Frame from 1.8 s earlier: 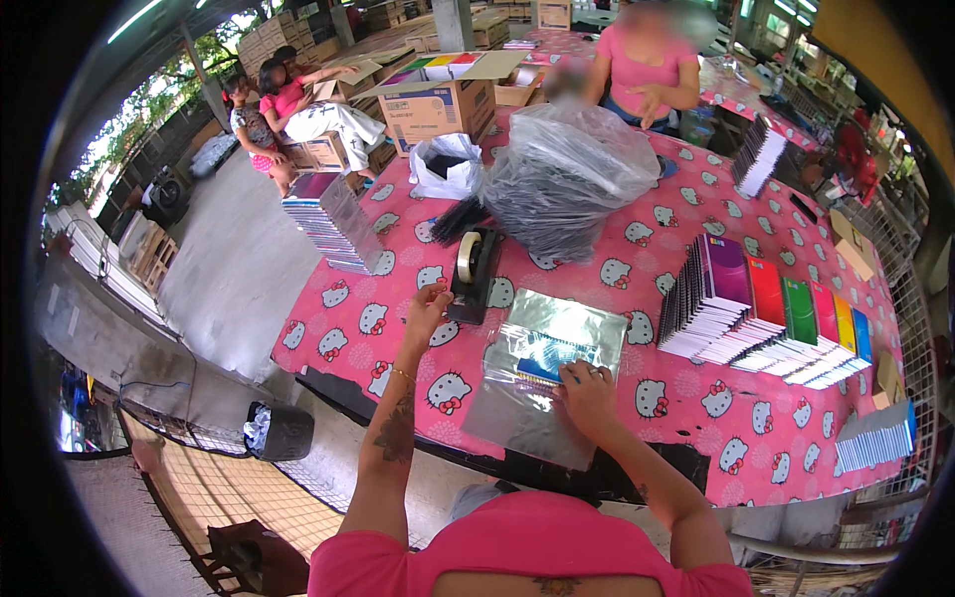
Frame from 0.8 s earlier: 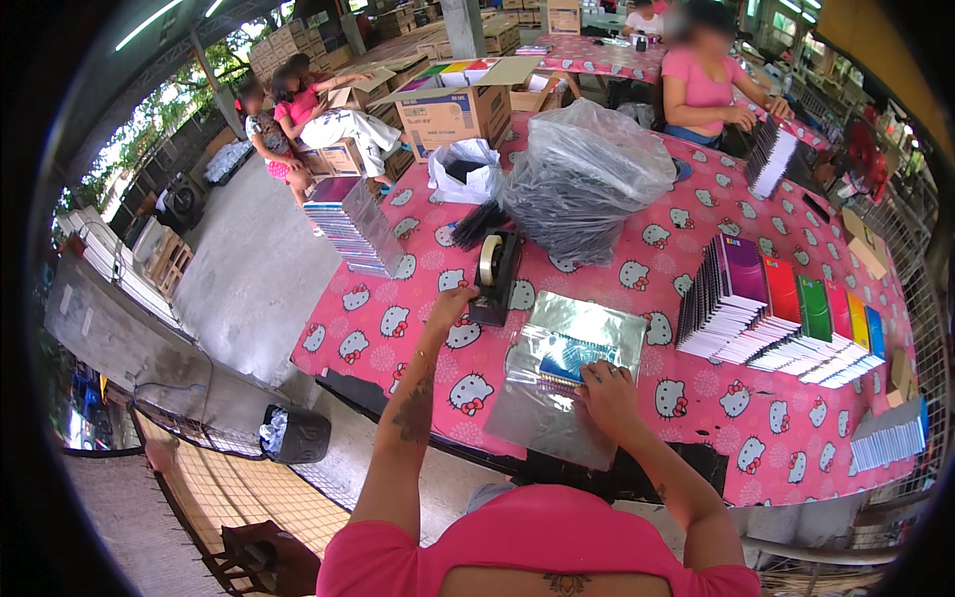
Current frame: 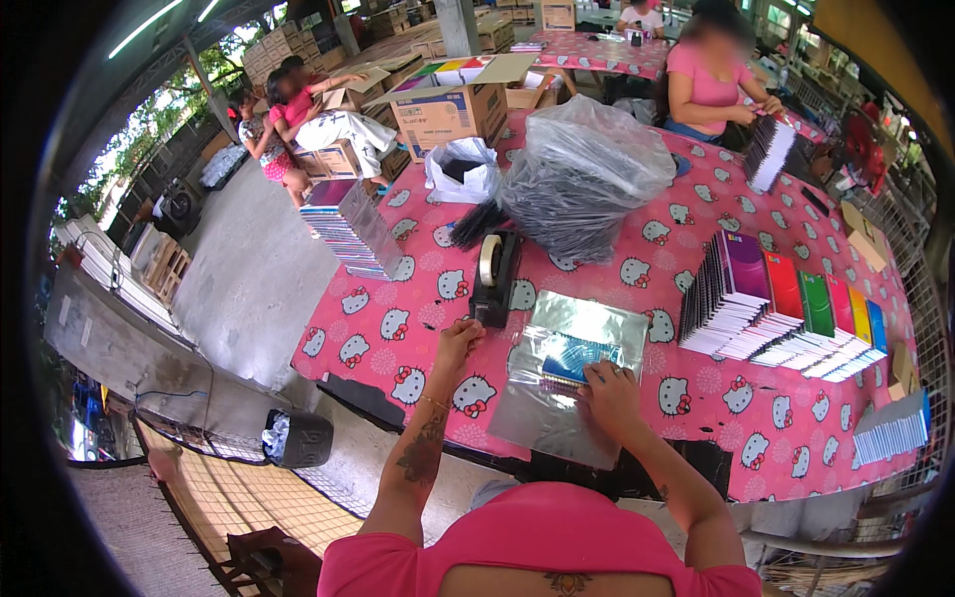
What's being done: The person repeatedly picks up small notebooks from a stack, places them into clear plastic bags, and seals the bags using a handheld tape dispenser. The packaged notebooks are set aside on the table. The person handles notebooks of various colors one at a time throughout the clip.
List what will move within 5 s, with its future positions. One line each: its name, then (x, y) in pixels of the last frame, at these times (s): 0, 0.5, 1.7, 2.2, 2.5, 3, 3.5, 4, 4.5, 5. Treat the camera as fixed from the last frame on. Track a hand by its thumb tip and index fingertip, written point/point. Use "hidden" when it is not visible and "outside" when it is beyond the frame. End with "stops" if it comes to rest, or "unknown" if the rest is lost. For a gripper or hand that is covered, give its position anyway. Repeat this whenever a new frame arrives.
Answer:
left hand: (477, 324)/(480, 324) (566, 348)/(562, 351) (571, 393)/(581, 372) (469, 312)/(457, 298) (478, 304)/(478, 304) (548, 349)/(554, 338) (580, 344)/(590, 331) (572, 343)/(572, 324) (568, 365)/(574, 347) (510, 297)/(491, 280)
right hand: (582, 392)/(587, 369) (580, 393)/(586, 371) (604, 321)/(595, 328) (605, 369)/(603, 342) (577, 368)/(578, 348) (553, 371)/(557, 347) (590, 390)/(583, 360) (584, 335)/(576, 317) (588, 367)/(586, 353) (584, 349)/(590, 329)

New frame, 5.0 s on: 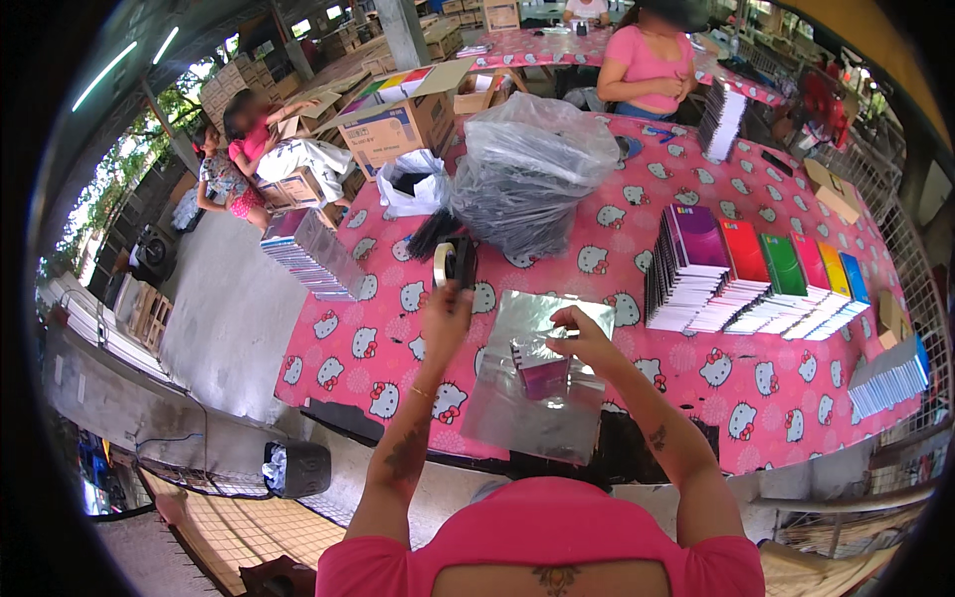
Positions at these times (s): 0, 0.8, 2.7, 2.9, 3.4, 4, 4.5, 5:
left hand: (470, 300)/(450, 286) (534, 333)/(527, 322) (485, 351)/(492, 338) (514, 353)/(526, 342) (544, 354)/(553, 348) (535, 353)/(545, 343) (525, 340)/(524, 327) (531, 348)/(543, 332)
right hand: (548, 343)/(552, 322) (548, 343)/(552, 320) (526, 393)/(535, 363) (522, 385)/(528, 356) (558, 403)/(557, 366) (549, 405)/(533, 372) (537, 346)/(540, 326) (535, 367)/(544, 308)

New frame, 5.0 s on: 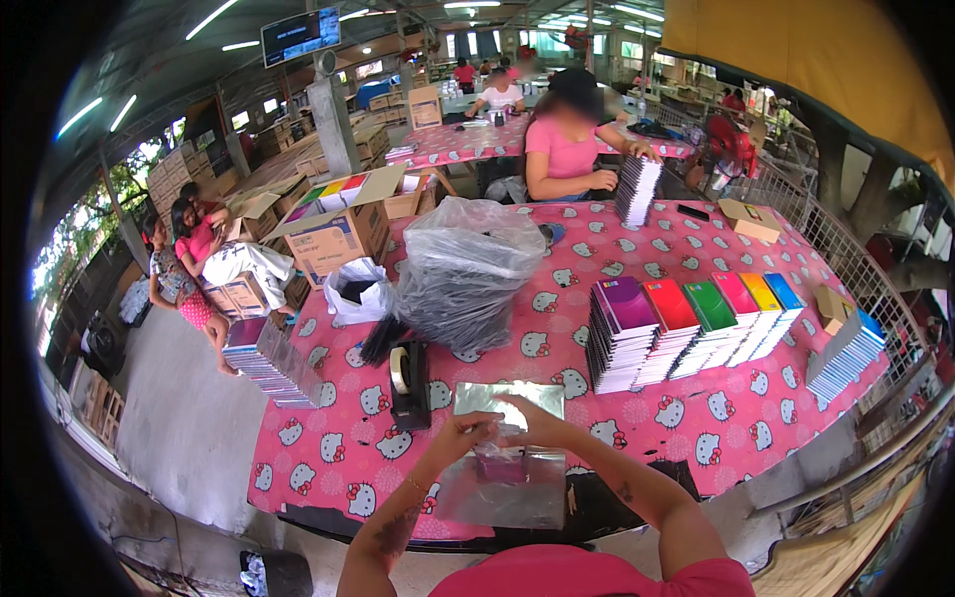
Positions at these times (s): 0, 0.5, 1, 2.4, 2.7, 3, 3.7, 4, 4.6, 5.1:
plastic-wrapped notebook bundle: (501, 458) (502, 458) (499, 456) (498, 453) (501, 454) (497, 455) (498, 458) (497, 457) (402, 412) (228, 329)
left hand: (491, 433)/(499, 417) (490, 457)/(495, 439) (495, 434)/(485, 418) (488, 424)/(479, 421) (486, 409)/(478, 391) (444, 407)/(415, 383) (436, 418)/(430, 417) (496, 423)/(487, 424) (408, 442)/(379, 410) (210, 326)/(214, 342)
right hand: (499, 448)/(496, 395) (511, 457)/(504, 440) (503, 438)/(502, 419) (502, 433)/(504, 412) (502, 434)/(506, 416) (504, 434)/(506, 415) (503, 435)/(504, 416) (501, 434)/(504, 410) (503, 443)/(498, 398) (550, 444)/(550, 429)

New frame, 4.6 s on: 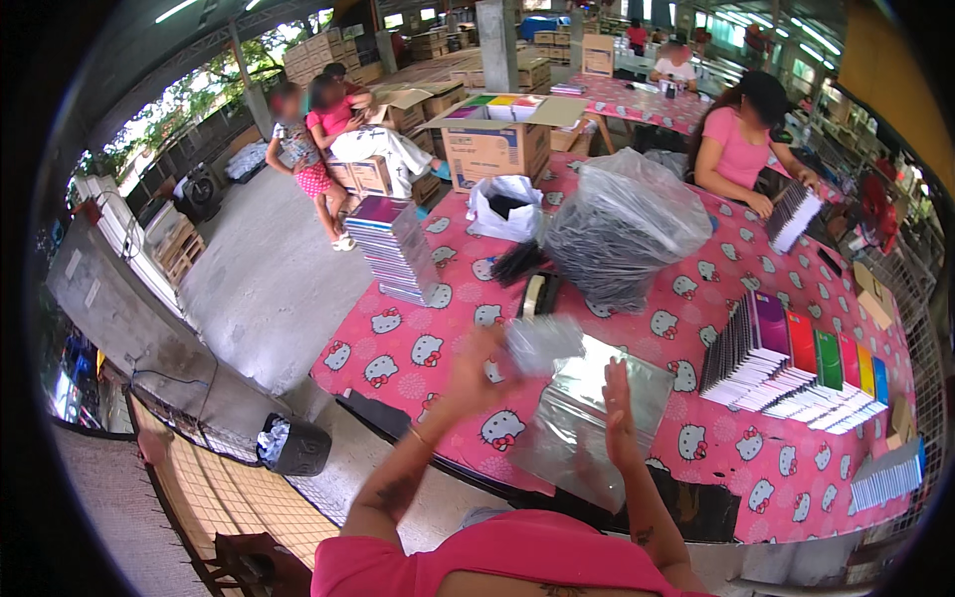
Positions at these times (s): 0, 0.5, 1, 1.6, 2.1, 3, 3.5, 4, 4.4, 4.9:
plastic-wrapped notebook bundle: (542, 345) (358, 201) (368, 199) stops
blue spiral notebook: (879, 381) (879, 381) (879, 381) (853, 445) (782, 489) (782, 489) hidden hidden hidden hidden
pink spiral notebook: (849, 363) (849, 363) (849, 363) (879, 379) (769, 483) hidden hidden hidden hidden hidden
yellow spiral notebook: hidden hidden hidden hidden (858, 364) (873, 369) (780, 491) (790, 493) hidden hidden
green spiral notebook: hidden hidden hidden hidden hidden (911, 390) (813, 477) (904, 482) stops
pink spiral notebook: hidden hidden hidden hidden (836, 356) (836, 356) (836, 356) (825, 411) hidden hidden
red spiral notebook: hidden hidden hidden hidden hidden (808, 344) (808, 344) (822, 365) (752, 476) (754, 475)
purple spiral notebook: (768, 324) (768, 324) (768, 324) (768, 324) (768, 324) (768, 324) (768, 324) (768, 324) (768, 324) (815, 353)
left hand: (524, 375)/(511, 333) (336, 194)/(334, 210) (709, 371)/(714, 353) (870, 385)/(873, 373) (791, 443)/(786, 434) (832, 391)/(837, 371) (734, 503)/(754, 492) (787, 385)/(806, 365) (750, 469)/(772, 453) (808, 359)/(811, 342)
right hand: (620, 411)/(624, 362) (647, 426)/(651, 412) (831, 426)/(855, 405) (842, 465)/(850, 456) (797, 440)/(798, 422) (851, 396)/(863, 373) (778, 474)/(783, 467) (838, 437)/(845, 423) (771, 467)/(778, 451) (773, 479)/(768, 470)

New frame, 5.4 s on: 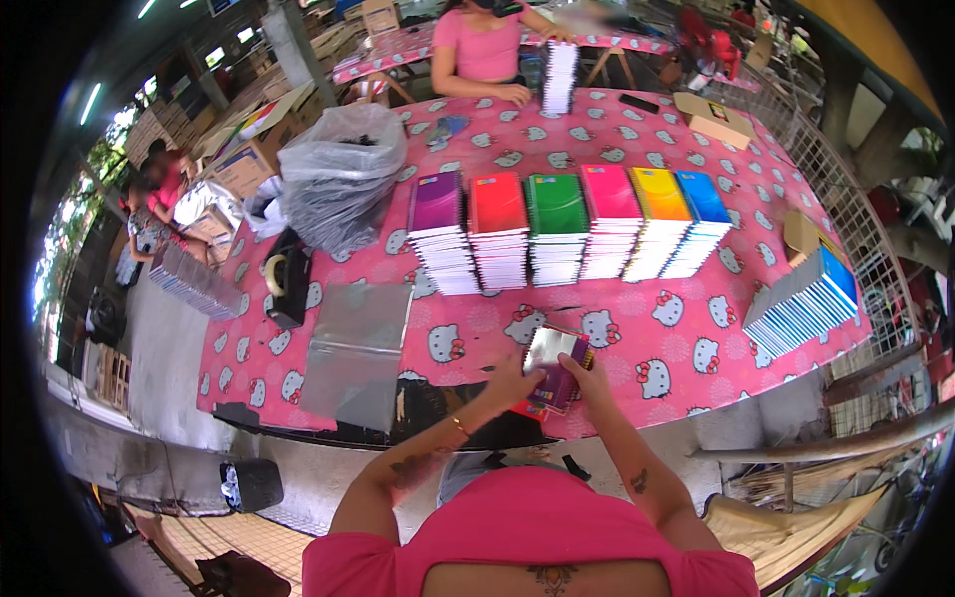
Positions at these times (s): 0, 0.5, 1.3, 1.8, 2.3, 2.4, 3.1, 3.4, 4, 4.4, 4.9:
blue spiral notebook: hidden hidden (340, 369) (338, 338) (369, 326) (366, 327) (358, 327) (358, 327) (367, 326) (365, 328) (374, 329)
purple spiral notebook: (554, 366) (391, 352) hidden hidden hidden hidden hidden hidden hidden hidden hidden
clear plastic wrapping sheet: (358, 354) (358, 354) (358, 354) (358, 354) (358, 354) (358, 354) (355, 356) (337, 336) (359, 320) (354, 322) (351, 327)
left hand: (537, 374)/(531, 349) (380, 390)/(364, 348) (346, 377)/(337, 324) (344, 325)/(334, 321) (358, 312)/(352, 332) (353, 314)/(350, 331) (351, 392)/(349, 383) (338, 328)/(337, 325) (379, 292)/(379, 289) (375, 293)/(371, 284) (364, 333)/(367, 324)
right hand: (562, 360)/(571, 353) (411, 340)/(412, 330) (355, 377)/(372, 339) (394, 375)/(404, 326) (404, 332)/(416, 322) (394, 331)/(410, 323) (408, 394)/(404, 386) (381, 339)/(383, 323) (349, 369)/(349, 345) (353, 369)/(348, 345) (361, 372)/(358, 351)

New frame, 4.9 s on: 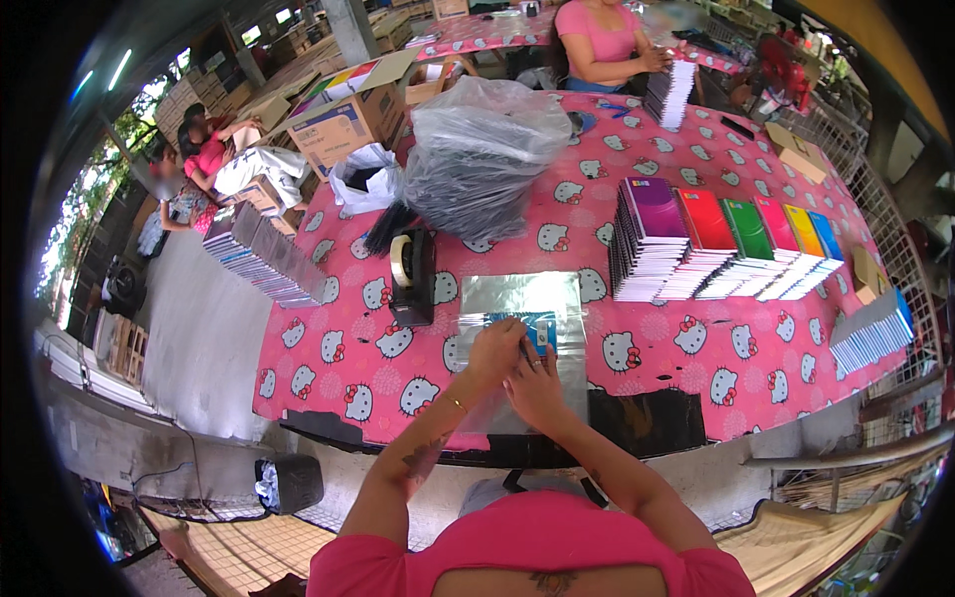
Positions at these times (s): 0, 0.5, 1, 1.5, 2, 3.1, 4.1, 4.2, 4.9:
clear plastic wrapping sheet: (522, 334) (513, 335) (504, 344) (503, 343) (522, 332) (511, 354) (519, 349) (523, 346) (537, 336)
left hand: (517, 339)/(522, 329) (519, 343)/(524, 326) (406, 309)/(396, 299) (402, 321)/(399, 326) (522, 333)/(505, 341) (401, 295)/(397, 294) (499, 326)/(501, 317) (502, 325)/(505, 315) (507, 323)/(507, 311)
right hand: (507, 383)/(506, 360) (528, 368)/(531, 327) (540, 365)/(535, 334) (541, 365)/(535, 338) (536, 366)/(533, 340) (539, 328)/(536, 307) (556, 334)/(558, 286) (556, 343)/(553, 297) (518, 309)/(508, 303)

